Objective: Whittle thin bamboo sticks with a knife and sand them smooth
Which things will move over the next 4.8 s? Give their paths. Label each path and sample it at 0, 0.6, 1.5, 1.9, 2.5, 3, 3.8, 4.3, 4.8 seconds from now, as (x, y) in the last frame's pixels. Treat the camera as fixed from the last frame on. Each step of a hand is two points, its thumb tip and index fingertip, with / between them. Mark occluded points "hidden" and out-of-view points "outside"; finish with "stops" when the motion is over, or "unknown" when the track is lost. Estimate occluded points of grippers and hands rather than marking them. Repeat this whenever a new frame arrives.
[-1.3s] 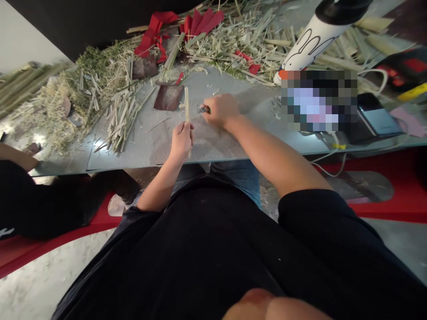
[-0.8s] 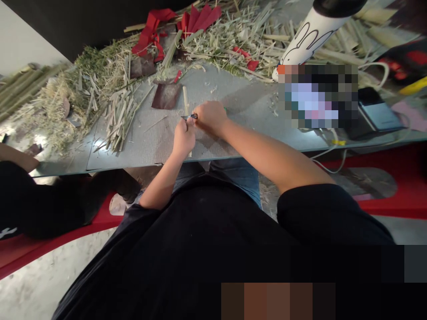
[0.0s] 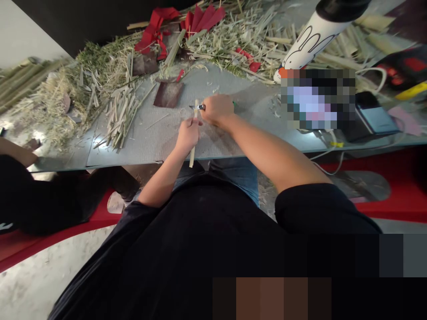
thin bamboo stick: (191, 134) (193, 147) (191, 128) (189, 129) (181, 137) (180, 139) (192, 131) stops
green-handled utility knife: (213, 107) (223, 96) (207, 114) (208, 108) (212, 110) (216, 112) (214, 121) (217, 108) (213, 111)
curled bamboo shaving: hidden (180, 77) (203, 137) (203, 137) (203, 137) (204, 135) (227, 88) stops
right hand: (203, 108)/(205, 109) (211, 100)/(214, 99) (195, 117)/(200, 117) (202, 109)/(201, 109) unknown

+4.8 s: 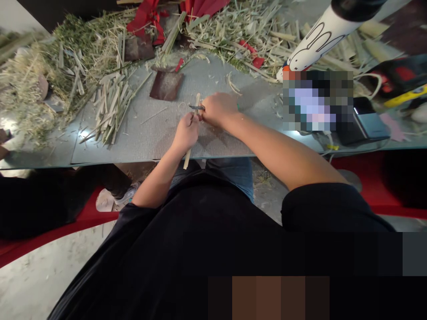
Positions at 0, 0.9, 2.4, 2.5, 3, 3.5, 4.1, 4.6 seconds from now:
thin bamboo stick: (192, 131) (203, 120) (194, 127) (196, 124) (195, 124) (196, 132) (196, 128) (200, 140)
green-handled utility knife: (214, 108) (227, 100) (229, 105) (222, 111) (215, 114) (233, 104) (216, 115) (241, 98)
left hand: (200, 113)/(199, 122) (206, 122)/(209, 132) (194, 126)/(200, 128) (197, 120)/(201, 126) (197, 119)/(198, 127) (195, 127)/(202, 127) (201, 116)/(201, 127) (202, 130)/(209, 137)
right hand: (198, 109)/(203, 112) (209, 89)/(207, 101) (218, 102)/(219, 107) (208, 110)/(210, 114) (201, 117)/(204, 118) (219, 100)/(218, 103) (202, 121)/(205, 119) (228, 95)/(231, 97)

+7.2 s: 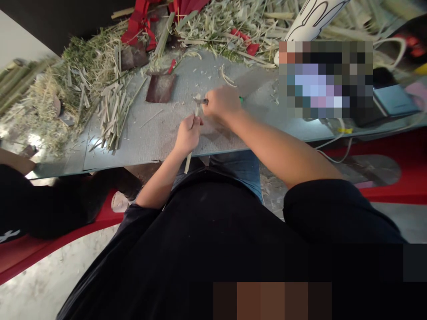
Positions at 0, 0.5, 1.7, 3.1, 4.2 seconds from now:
thin bamboo stick: hidden (190, 136) (191, 136) (192, 152) (178, 86)
green-handled utility knife: (219, 101) (240, 85) (242, 82) (232, 150) (251, 103)
right hand: (203, 105)/(207, 106) (223, 78)/(224, 80) (227, 77)/(223, 75) (216, 150)/(220, 151) (192, 83)/(193, 89)

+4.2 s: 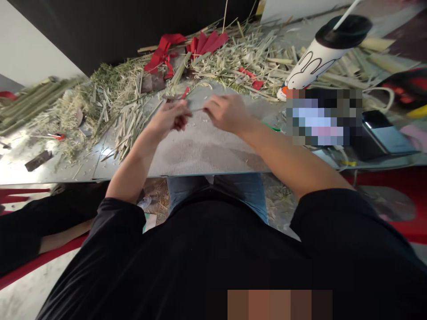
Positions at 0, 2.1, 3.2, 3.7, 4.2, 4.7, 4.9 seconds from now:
thin bamboo stick: (192, 110) (205, 111) (216, 111) (214, 99) (213, 101) (237, 76) (248, 94)
dark red sandpaper square: (170, 103) (141, 80) (176, 100) (184, 129) (184, 131) (194, 131) (196, 131)
left hand: (188, 99)/(187, 117) (131, 96)/(128, 96) (162, 106)/(160, 104) (172, 130)/(171, 127) (172, 132)/(170, 129) (180, 131)/(182, 125) (182, 131)/(184, 125)
right hand: (205, 109)/(205, 113) (221, 128)/(219, 133) (232, 117)/(237, 118) (230, 109)/(235, 112) (223, 110)/(228, 112) (235, 110)/(240, 118) (244, 125)/(249, 134)

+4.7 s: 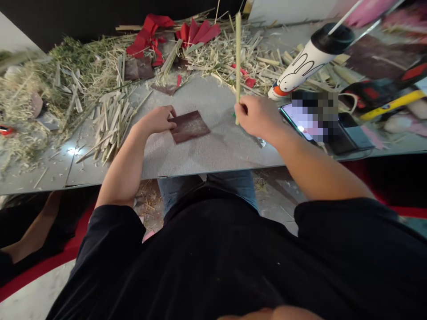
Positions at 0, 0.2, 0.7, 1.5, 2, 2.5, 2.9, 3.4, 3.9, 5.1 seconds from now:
thin bamboo stick: (238, 69) (247, 90) (226, 65) (221, 68) (224, 74) (208, 85) (211, 81) (220, 83) (210, 72) (239, 67)
dark red sandpaper square: (189, 126) (191, 126) (197, 126) (201, 127) (201, 127) (198, 129) (198, 126) (199, 126) (202, 129) (204, 126)
left hand: (174, 126)/(175, 119) (175, 126)/(177, 120) (183, 126)/(183, 114) (198, 138)/(199, 114) (200, 138)/(200, 115) (200, 137)/(200, 115) (201, 137)/(199, 114) (201, 136)/(199, 114) (204, 137)/(202, 110) (206, 136)/(204, 111)
right hand: (233, 105)/(237, 114) (241, 122)/(244, 130) (227, 102)/(233, 107) (202, 118)/(205, 118) (203, 119)/(204, 122) (201, 123)/(201, 125) (200, 121)/(201, 124) (202, 120)/(203, 124) (200, 114)/(205, 121) (201, 109)/(217, 119)

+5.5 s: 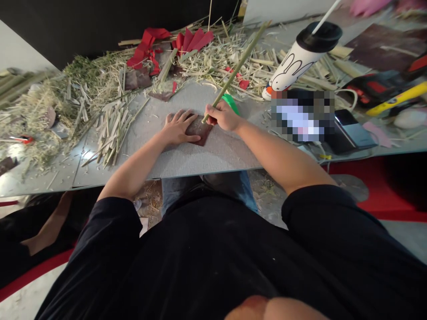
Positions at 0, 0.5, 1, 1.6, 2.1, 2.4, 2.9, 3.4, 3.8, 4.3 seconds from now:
thin bamboo stick: (235, 73) (209, 80) (207, 73) (210, 79) (224, 78) (216, 65) (203, 81) (213, 76) (216, 71) (194, 99)
right hand: (199, 99)/(209, 121) (195, 122)/(202, 126) (192, 120)/(202, 125) (195, 122)/(205, 126) (194, 110)/(202, 114) (189, 97)/(200, 107) (184, 81)/(203, 108) (189, 75)/(205, 103) (188, 83)/(203, 106) (183, 88)/(200, 113)

